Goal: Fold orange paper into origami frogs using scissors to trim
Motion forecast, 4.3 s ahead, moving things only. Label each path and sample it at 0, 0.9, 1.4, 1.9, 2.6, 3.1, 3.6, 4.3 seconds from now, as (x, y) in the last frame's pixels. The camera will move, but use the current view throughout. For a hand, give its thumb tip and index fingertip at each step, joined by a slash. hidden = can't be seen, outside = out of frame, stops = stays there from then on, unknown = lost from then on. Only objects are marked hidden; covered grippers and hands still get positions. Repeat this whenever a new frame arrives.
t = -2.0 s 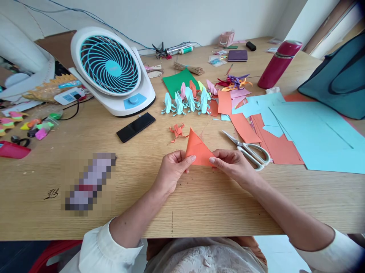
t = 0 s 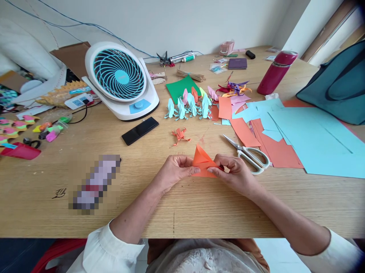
folded orange paper triangle: (203, 163) (203, 163) (201, 167) (200, 169) (201, 172) (201, 173) (202, 170) (205, 169)

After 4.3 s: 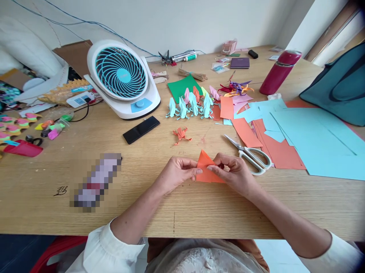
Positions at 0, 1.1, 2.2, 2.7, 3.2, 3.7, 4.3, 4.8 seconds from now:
folded orange paper triangle: (206, 168) (201, 186) (205, 184) (198, 185) (200, 182) stops
left hand: (207, 173)/(203, 172) (203, 173)/(208, 170) (206, 190)/(205, 175) (192, 182)/(205, 181) (202, 195)/(205, 177) (203, 196)/(207, 179) (203, 196)/(208, 179) (208, 211)/(209, 181)
right hand: (207, 166)/(213, 174) (231, 188)/(222, 188) (222, 164)/(207, 175) (228, 174)/(210, 179) (221, 178)/(208, 181) (224, 180)/(211, 183) (232, 184)/(217, 188) (234, 182)/(220, 186)

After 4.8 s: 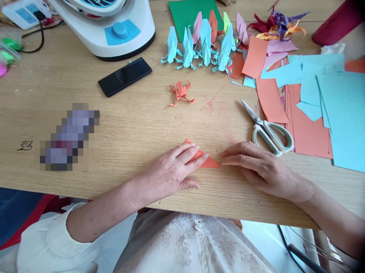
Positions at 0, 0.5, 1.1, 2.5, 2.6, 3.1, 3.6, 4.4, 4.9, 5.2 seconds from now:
folded orange paper triangle: (197, 157) (196, 159) (196, 157) (196, 163) (196, 163) (194, 162) (182, 156) (209, 129) (189, 122) (188, 127)
left hand: (199, 188)/(207, 157) (198, 194)/(205, 155) (208, 198)/(205, 155) (202, 203)/(193, 161) (203, 201)/(194, 160) (202, 200)/(196, 162) (181, 155)/(180, 150) (232, 137)/(218, 126) (196, 108)/(188, 119) (196, 110)/(182, 122)
right hand: (240, 163)/(220, 165) (228, 171)/(211, 164) (233, 179)/(220, 168) (201, 181)/(210, 154) (191, 182)/(195, 155) (227, 189)/(230, 166) (227, 190)/(225, 175) (225, 153)/(218, 149) (201, 136)/(209, 153) (202, 137)/(210, 156)

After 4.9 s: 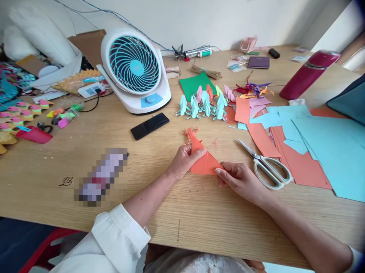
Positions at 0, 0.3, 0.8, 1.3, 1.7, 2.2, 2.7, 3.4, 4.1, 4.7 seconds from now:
folded orange paper triangle: (202, 160) (202, 164) (205, 154) (217, 158) (222, 176) (221, 179) (217, 177) (201, 167) (211, 165) (213, 174)
left hand: (207, 150)/(201, 157) (207, 152)/(197, 160) (200, 143)/(200, 155) (210, 154)/(199, 161) (215, 162)/(204, 168) (211, 163)/(204, 169) (211, 163)/(207, 167) (202, 147)/(196, 155) (204, 151)/(205, 153) (205, 159)/(204, 164)
right hand: (214, 171)/(221, 185) (214, 172)/(222, 188) (217, 167)/(226, 183) (222, 165)/(224, 178) (223, 163)/(222, 170) (224, 160)/(225, 166) (226, 159)/(228, 170) (224, 167)/(225, 183) (222, 166)/(228, 176) (225, 165)/(222, 163)

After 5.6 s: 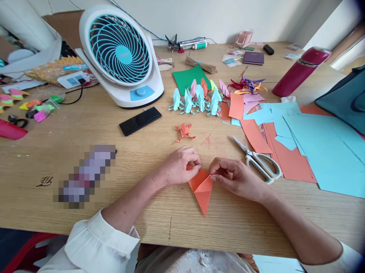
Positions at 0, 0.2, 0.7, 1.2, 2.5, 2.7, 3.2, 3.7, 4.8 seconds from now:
folded orange paper triangle: (202, 187) (199, 194) (201, 199) (202, 200) (210, 202) (211, 202) (212, 202) (210, 200) (210, 200)
left hand: (198, 166)/(196, 170) (196, 170)/(196, 173) (204, 202)/(201, 192) (203, 205)/(200, 192) (207, 196)/(203, 192) (207, 194)/(202, 192) (199, 190)/(199, 189) (187, 184)/(185, 186) (184, 182)/(182, 187)
right hand: (210, 176)/(212, 180) (209, 186)/(205, 179) (215, 188)/(210, 192) (222, 194)/(216, 200) (218, 194)/(229, 200) (221, 191)/(229, 199) (214, 191)/(222, 199) (215, 189)/(219, 196) (211, 185)/(217, 191)

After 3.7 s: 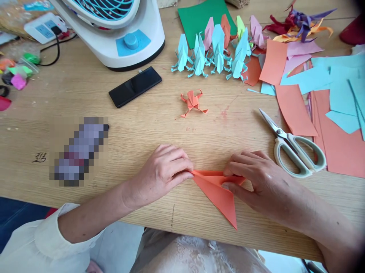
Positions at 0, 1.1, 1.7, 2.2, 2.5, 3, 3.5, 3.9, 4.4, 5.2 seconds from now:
left hand: (193, 171)/(190, 173) (188, 168)/(186, 173) (185, 166)/(184, 171) (186, 166)/(185, 170) (186, 166)/(184, 171) (185, 166)/(184, 170) (177, 172)/(189, 170) (187, 202)/(205, 183) (185, 200)/(205, 184) (191, 204)/(203, 185)
right hand: (227, 179)/(232, 187) (223, 174)/(230, 181) (225, 173)/(230, 181) (226, 171)/(229, 179) (226, 170)/(229, 177) (224, 171)/(229, 175) stops

